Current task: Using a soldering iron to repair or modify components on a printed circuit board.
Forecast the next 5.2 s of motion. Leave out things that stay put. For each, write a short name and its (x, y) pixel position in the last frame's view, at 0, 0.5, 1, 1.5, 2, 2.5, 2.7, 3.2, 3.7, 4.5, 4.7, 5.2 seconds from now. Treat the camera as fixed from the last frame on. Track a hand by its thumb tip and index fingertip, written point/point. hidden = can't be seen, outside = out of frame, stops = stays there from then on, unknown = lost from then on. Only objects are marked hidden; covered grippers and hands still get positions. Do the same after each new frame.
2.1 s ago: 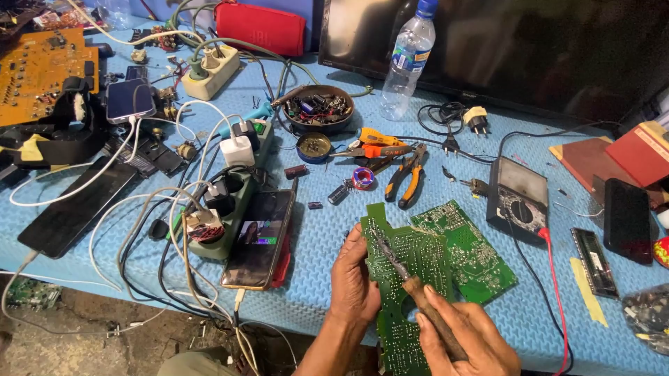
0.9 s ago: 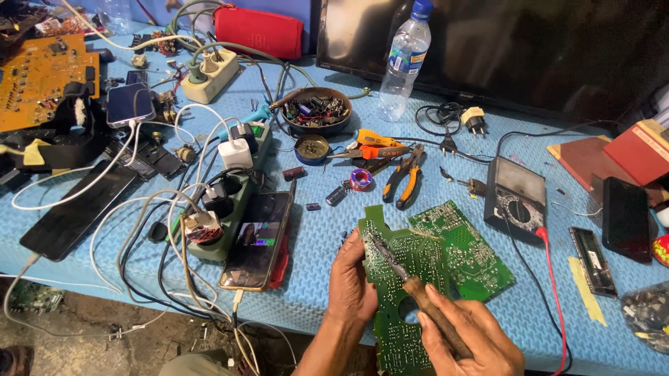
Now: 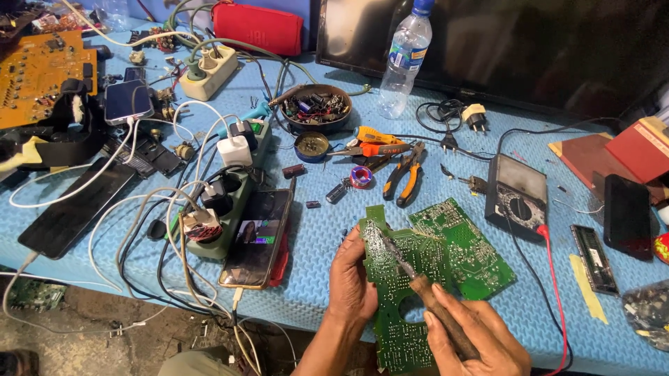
left hand: (374, 233)/(381, 217) (372, 234)/(380, 216) (369, 234)/(379, 216) (355, 232)/(365, 228) (364, 230)/(376, 218) (363, 231)/(374, 218) (365, 230)/(377, 218) (364, 230)/(372, 220) (365, 231)/(370, 225) (366, 232)/(367, 245) (365, 233)/(379, 230) (365, 234)/(369, 243)
right hand: (429, 310)/(439, 286) (425, 315)/(432, 288) (428, 313)/(436, 283) (430, 311)/(438, 282) (431, 310)/(439, 283) (432, 309)/(439, 285) (434, 312)/(440, 283) (429, 311)/(436, 288) (425, 313)/(430, 287) (423, 316)/(431, 294) (424, 317)/(431, 295) (432, 323)/(436, 294)

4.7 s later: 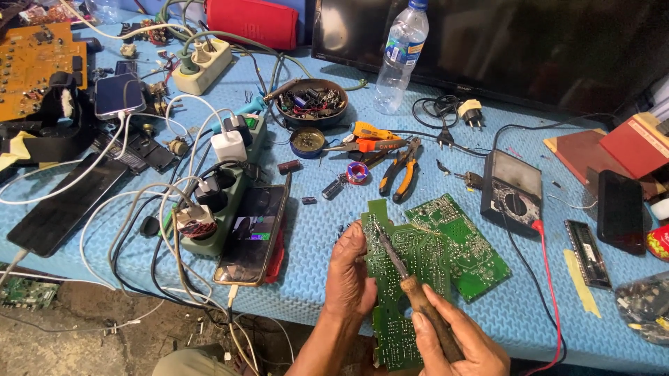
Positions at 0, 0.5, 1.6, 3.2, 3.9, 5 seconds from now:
green circuit board with round hole: (402, 283) (404, 283) (425, 288) (411, 291) stops
wooden-handled soldering iron: (413, 288) (420, 290) (478, 251) (482, 321) (435, 299) (429, 296)
left hand: (362, 229)/(376, 226) (363, 230)/(366, 239) (387, 239)/(395, 231) (377, 241)/(385, 223) (386, 233)/(398, 221) (385, 234)/(393, 228)
right hand: (421, 312)/(429, 291) (430, 319)/(433, 290) (461, 278)/(499, 254) (482, 317)/outside (442, 325)/(449, 300) (435, 322)/(444, 296)

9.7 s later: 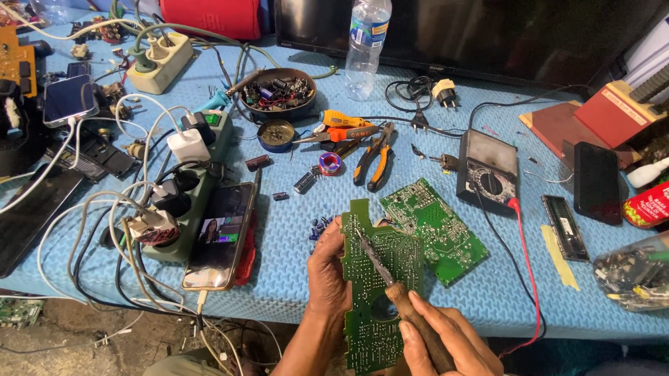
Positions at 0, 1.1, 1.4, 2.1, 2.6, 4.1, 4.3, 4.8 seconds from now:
wooden-handled soldering iron: (399, 296) (404, 294) (406, 294) (405, 296) (406, 293) (409, 298) (407, 299) (422, 275)
left hand: (351, 230)/(363, 216) (347, 225)/(365, 213) (345, 235)/(369, 217) (356, 233)/(366, 218) (355, 230)/(361, 220) (363, 233)/(367, 221) (361, 231)/(362, 221) (343, 217)/(353, 219)
right hand: (407, 322)/(412, 295) (412, 319)/(417, 292) (411, 321)/(419, 293) (413, 322)/(419, 294) (412, 317)/(418, 292) (414, 324)/(421, 298) (415, 326)/(419, 299) (421, 302)/(449, 274)

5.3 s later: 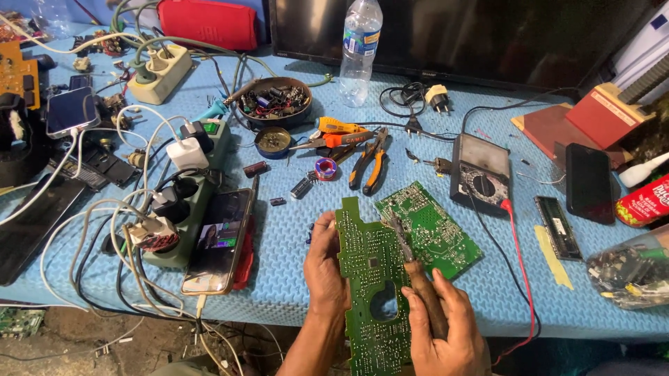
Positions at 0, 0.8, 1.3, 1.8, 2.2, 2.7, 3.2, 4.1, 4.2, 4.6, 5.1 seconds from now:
green circuit board with round hole: (375, 283) (381, 282) (388, 284) (415, 281) (392, 281) (381, 281) (383, 280) (405, 272) (403, 268) (407, 267) (409, 265)
wooden-handled soldering iron: (417, 274) (421, 273) (429, 272) (450, 269) (443, 274) (424, 282) (425, 280) (449, 245) (446, 241) (451, 235) (453, 237)
left hand: (335, 224)/(339, 219) (350, 230)/(351, 229) (364, 242)/(365, 222) (409, 245)/(388, 216) (372, 229)/(381, 220) (357, 227)/(361, 224) (359, 230)/(361, 225) (369, 224)/(367, 232) (366, 220)/(364, 229) (369, 215)/(369, 211) (377, 212)/(372, 224)
right hand: (412, 296)/(439, 272) (417, 303)/(458, 270) (426, 300)/(465, 270) (447, 294)/(495, 271) (439, 298)/(484, 273) (419, 310)/(450, 281) (421, 309)/(450, 283) (437, 269)/(462, 251) (435, 267)/(461, 248) (438, 262)/(462, 239) (440, 264)/(464, 241)

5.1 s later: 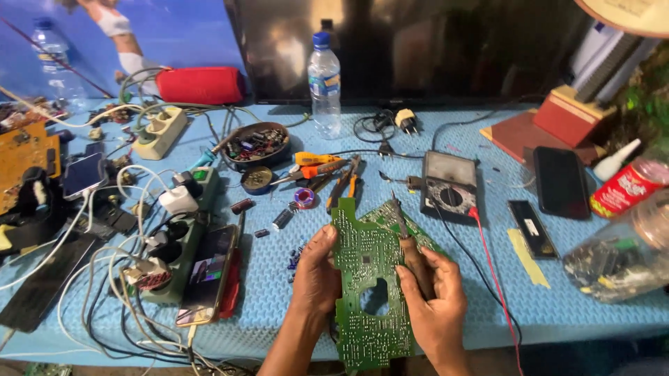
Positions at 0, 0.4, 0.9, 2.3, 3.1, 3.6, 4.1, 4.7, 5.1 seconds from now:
wooden-handled soldering iron: (410, 249) (414, 247) (415, 271) (373, 282) (376, 282) (367, 285) stops
left hand: (337, 233)/(335, 245) (340, 235)/(338, 238) (336, 237)/(334, 239) (329, 238)/(332, 232) (332, 240)/(335, 228) (330, 238)/(333, 224) (335, 238)/(339, 227) stops
right hand: (400, 276)/(420, 252) (402, 274)/(423, 253) (408, 289)/(427, 279) (379, 303)/(382, 284) (381, 302)/(384, 284) (373, 305)/(375, 287) stops

